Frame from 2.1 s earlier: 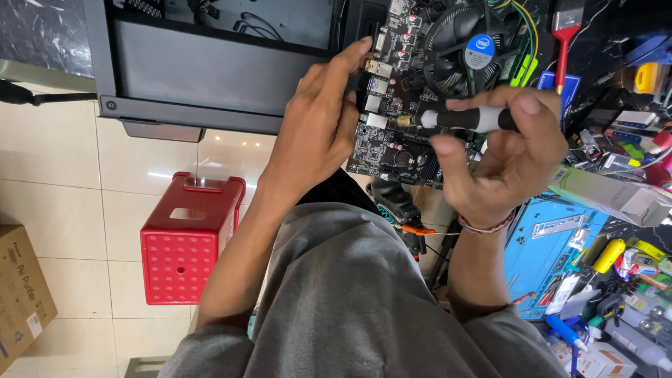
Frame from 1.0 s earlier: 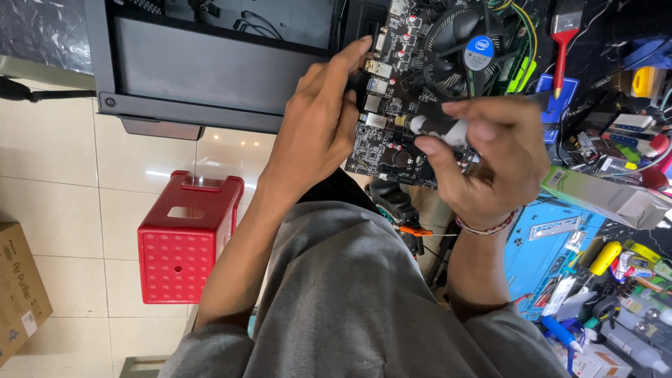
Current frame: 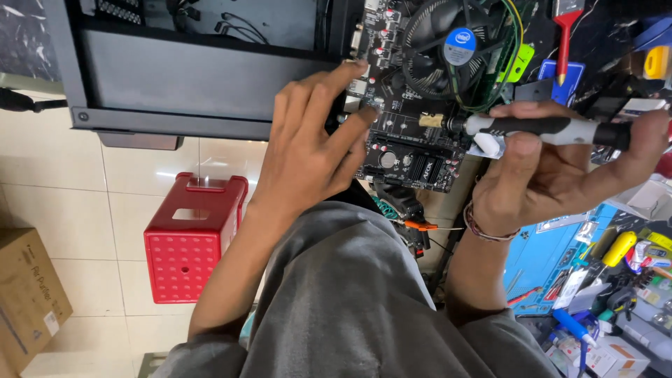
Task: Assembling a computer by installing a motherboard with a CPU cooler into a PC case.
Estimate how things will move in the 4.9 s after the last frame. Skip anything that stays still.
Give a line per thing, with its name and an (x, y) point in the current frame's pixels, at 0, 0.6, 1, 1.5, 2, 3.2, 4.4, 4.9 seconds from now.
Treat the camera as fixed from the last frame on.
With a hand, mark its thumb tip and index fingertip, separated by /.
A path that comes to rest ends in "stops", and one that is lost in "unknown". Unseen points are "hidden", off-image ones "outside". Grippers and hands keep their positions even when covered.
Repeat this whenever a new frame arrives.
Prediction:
black and grey screwdriver: (530, 128) (550, 119) (555, 110) (501, 127) (463, 123) (417, 132) (426, 131) (431, 134)
left hand: (358, 124)/(368, 112) (378, 106)/(366, 113) (383, 102)/(367, 111) (346, 143)/(376, 70) (338, 138)/(370, 66) (335, 146)/(364, 80) (333, 148)/(365, 85) (366, 128)/(363, 123)
right hand: (528, 136)/(648, 127) (538, 131)/(658, 116) (541, 129)/(656, 109) (499, 135)/(583, 127) (464, 130)/(528, 116) (429, 137)/(468, 128) (416, 148)/(488, 105) (422, 150)/(491, 114)

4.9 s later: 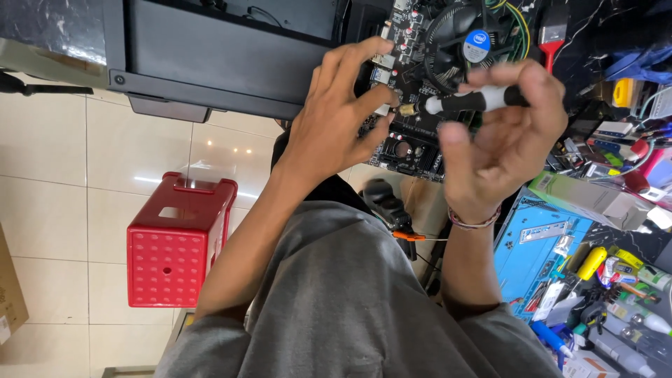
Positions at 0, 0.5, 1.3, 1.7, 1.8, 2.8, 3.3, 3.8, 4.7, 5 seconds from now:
black and grey screwdriver: (467, 102) (482, 101) (544, 108) (547, 114) (547, 115) (536, 145) (500, 115) (515, 144) (539, 316) (553, 304)
motherboard with Intel CPU cooler: (439, 82) (438, 81) (448, 85) (448, 85) (448, 85) (448, 85) (439, 82) (450, 107) (503, 287) (518, 280)
left hand: (390, 111)/(388, 106) (397, 106)/(384, 107) (448, 108)/(447, 111) (472, 117)/(469, 113) (474, 121)/(471, 117) (582, 120)/(637, 73) (446, 30)/outside (458, 67)/outside (530, 291)/(535, 257) (536, 288)/(536, 256)
right hand: (453, 121)/(528, 78) (479, 107)/(561, 74) (566, 112)/(652, 96) (560, 117)/(643, 104) (560, 119)/(640, 106) (522, 165)/(530, 145) (500, 118)/(482, 125) (512, 154)/(490, 154) (524, 312)/(527, 317) (542, 299)/(545, 303)

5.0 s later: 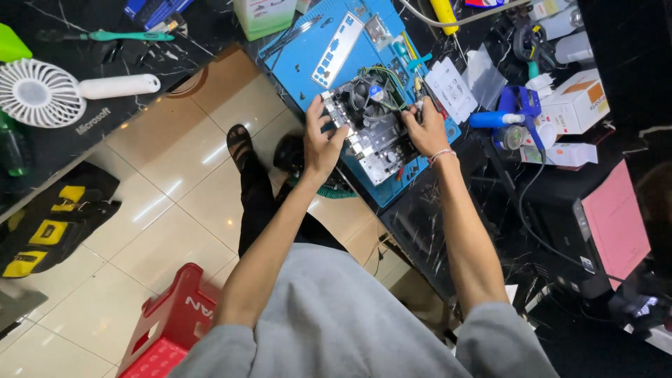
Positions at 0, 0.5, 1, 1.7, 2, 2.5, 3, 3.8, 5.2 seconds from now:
black and grey screwdriver: (419, 105) (423, 90) (422, 86) (424, 90) (388, 83) (340, 37) (334, 32) hidden hidden
motherboard with Intel CPU cooler: (372, 121) (377, 106) (375, 103) (376, 102) (372, 101) (381, 96) stops
left hand: (347, 126)/(317, 96) (361, 111)/(329, 81) (367, 116)/(331, 80) (366, 116)/(337, 82) (344, 92)/(348, 103) (312, 65)/(312, 60) (305, 49)/(306, 45) (190, 90)/(248, 91) outside
right hand: (403, 114)/(414, 112) (407, 99)/(419, 95) (409, 93)/(416, 91) (412, 94)/(419, 98) (384, 85)/(384, 90) (336, 38)/(337, 27) (315, 30)/(326, 30) (253, 73)/(237, 90) outside

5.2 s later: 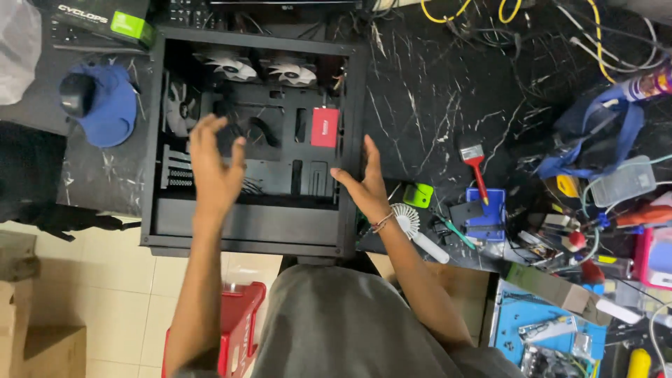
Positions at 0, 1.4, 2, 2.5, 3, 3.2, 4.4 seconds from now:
black open PC case: (255, 145) (275, 110) (326, 79) (376, 68) (419, 70) (427, 70) (428, 72)
left hand: (239, 140)/(225, 120) (192, 95)/(175, 32) (246, 84)/(212, 26) (303, 77)/(271, 19) (348, 64)/(322, 11) (357, 61)/(338, 7) (359, 66)/(342, 14)
right hand: (332, 169)/(367, 137) (387, 121)/(409, 62) (453, 72)/outside (503, 61)/outside (538, 71)/(548, 5) (544, 73)/(551, 8) (539, 74)/(546, 21)

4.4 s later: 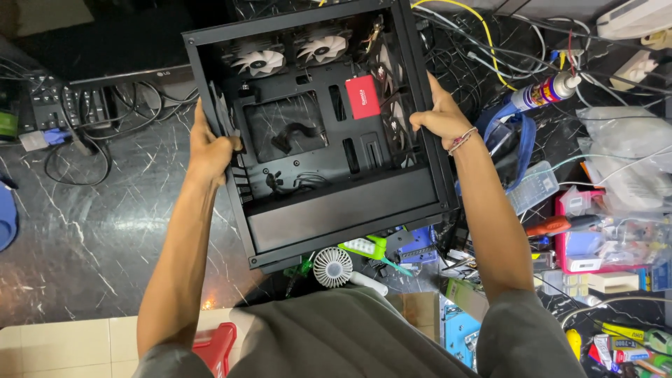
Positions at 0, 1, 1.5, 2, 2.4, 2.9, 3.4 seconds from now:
black open PC case: (318, 128) (320, 107) (314, 110) (312, 121) stops
lime green LED lamp: (364, 247) (364, 247) (364, 247) (364, 247) (364, 247) (378, 238) (382, 233)
red-handled paintbrush: (407, 212) (407, 212) (407, 212) (407, 212) (407, 212) (406, 205) (406, 191)
left hand: (233, 147)/(204, 93) (239, 124)/(213, 72) (236, 116)/(204, 73) (318, 131)/(314, 144) (414, 221)/(424, 204) (382, 251)/(392, 234) (409, 226)/(414, 218)
right hand: (419, 126)/(420, 68) (419, 99)/(415, 36) (409, 102)/(414, 45) (399, 119)/(404, 108) (452, 243)/(458, 233) (410, 219)/(409, 213) (407, 215)/(413, 206)

